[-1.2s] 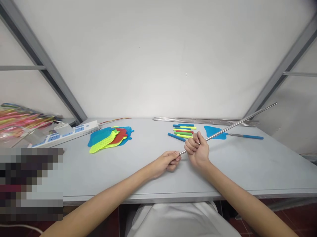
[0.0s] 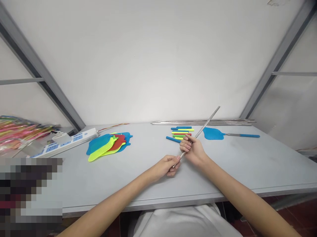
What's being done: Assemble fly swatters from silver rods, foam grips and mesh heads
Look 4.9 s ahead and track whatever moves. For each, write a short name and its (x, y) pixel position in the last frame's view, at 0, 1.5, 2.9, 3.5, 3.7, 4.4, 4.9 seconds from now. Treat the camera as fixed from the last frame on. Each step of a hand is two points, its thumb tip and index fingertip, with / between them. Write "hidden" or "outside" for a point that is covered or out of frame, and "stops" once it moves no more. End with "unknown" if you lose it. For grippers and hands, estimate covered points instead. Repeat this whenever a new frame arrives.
silver telescopic rod: (196, 138) (206, 134) (209, 130) (202, 130) (201, 130) (209, 130) (210, 137)
left hand: (180, 156)/(176, 168) (178, 157)/(178, 167) (178, 157)/(177, 167) (182, 160)/(185, 176) (182, 160)/(185, 176) (182, 161)/(186, 176) (184, 166)/(185, 181)
right hand: (187, 135)/(190, 140) (198, 129)/(201, 135) (198, 127)/(200, 135) (198, 127)/(190, 136) (195, 128)/(189, 136) (207, 119)/(205, 128) (211, 124)/(216, 126)

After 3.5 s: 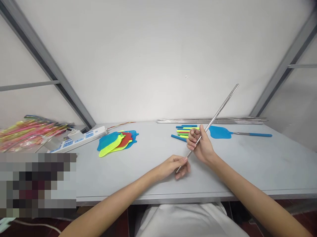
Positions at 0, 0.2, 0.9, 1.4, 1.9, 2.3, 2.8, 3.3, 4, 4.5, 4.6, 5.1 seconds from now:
silver telescopic rod: (207, 128) (206, 128) (215, 128) (216, 135) (226, 131) (226, 136) (228, 139) (220, 148) (216, 151) (214, 152) stops
left hand: (187, 157)/(190, 174) (186, 157)/(190, 173) (187, 159)/(190, 174) (188, 163)/(190, 178) (180, 126)/(184, 124) (171, 127)/(173, 128) (172, 136)/(172, 143) (175, 140)/(175, 147) (175, 143)/(175, 149) (176, 144)/(177, 151) stops
right hand: (203, 125)/(195, 134) (200, 126)/(194, 134) (213, 117)/(210, 126) (217, 122)/(222, 124) (228, 127)/(235, 128) (216, 130)/(220, 131) (219, 130)/(218, 136) (209, 139)/(208, 144) (206, 141)/(207, 147) stops

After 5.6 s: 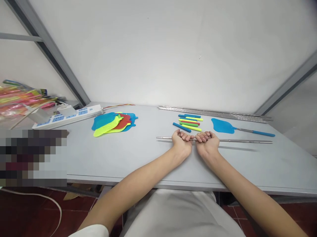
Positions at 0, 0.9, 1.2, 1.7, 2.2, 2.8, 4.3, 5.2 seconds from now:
silver telescopic rod: (214, 140) (214, 138) (213, 138) (219, 138) (239, 136) (230, 134) (230, 134) (232, 142)
left hand: (180, 130)/(180, 137) (171, 119)/(170, 127) (170, 119)/(171, 129) (172, 120)/(173, 130) (173, 124)/(172, 132) (171, 120)/(172, 129) (179, 109)/(176, 101) (201, 135)/(199, 138)
right hand: (208, 131)/(210, 136) (210, 131)/(214, 134) (209, 132)/(213, 135) (214, 129)/(216, 134) (225, 123)/(221, 135) (220, 123)/(217, 133) (218, 129)/(211, 134) (209, 136)/(205, 142)

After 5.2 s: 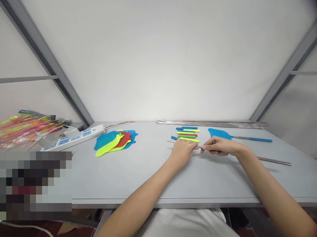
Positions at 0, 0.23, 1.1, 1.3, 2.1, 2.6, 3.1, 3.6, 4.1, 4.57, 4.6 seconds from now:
silver telescopic rod: (228, 152) (228, 152) (230, 153) (235, 153) (232, 152) (226, 154) (223, 155) stops
left hand: (198, 147)/(197, 151) (198, 148)/(197, 152) (200, 147)/(195, 149) (197, 146)/(191, 149) (198, 151)/(192, 153) (196, 153)/(192, 155) (198, 153)/(192, 155) (202, 155)/(192, 157) (199, 153)/(189, 155) (194, 151)/(187, 154) (194, 151)/(187, 153)
right hand: (205, 147)/(203, 154) (204, 148)/(204, 155) (206, 146)/(204, 153) (212, 147)/(211, 155) (206, 151)/(209, 158) (200, 153)/(204, 160) (201, 152)/(203, 160) stops

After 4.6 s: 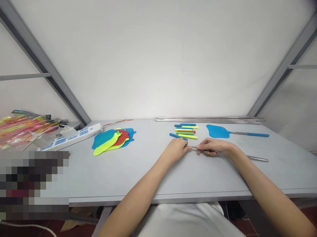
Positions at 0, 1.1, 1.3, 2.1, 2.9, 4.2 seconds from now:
silver telescopic rod: (219, 152) (221, 153) (220, 152) (221, 153) (222, 153) (227, 149)
left hand: (192, 147)/(185, 150) (196, 152)/(188, 153) (198, 152)/(188, 155) (195, 149)/(188, 151) (184, 143)/(182, 145) (188, 151)/(187, 153)
right hand: (199, 147)/(199, 155) (198, 149)/(202, 158) (197, 149)/(200, 158) (197, 147)/(198, 156) (199, 146)/(199, 154) (204, 151)/(205, 156)

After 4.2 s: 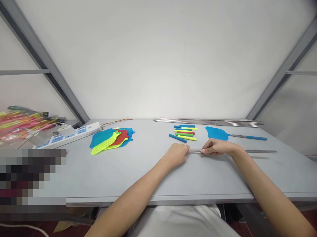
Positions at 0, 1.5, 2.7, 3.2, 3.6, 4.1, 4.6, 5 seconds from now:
silver telescopic rod: (225, 151) (220, 153) stops

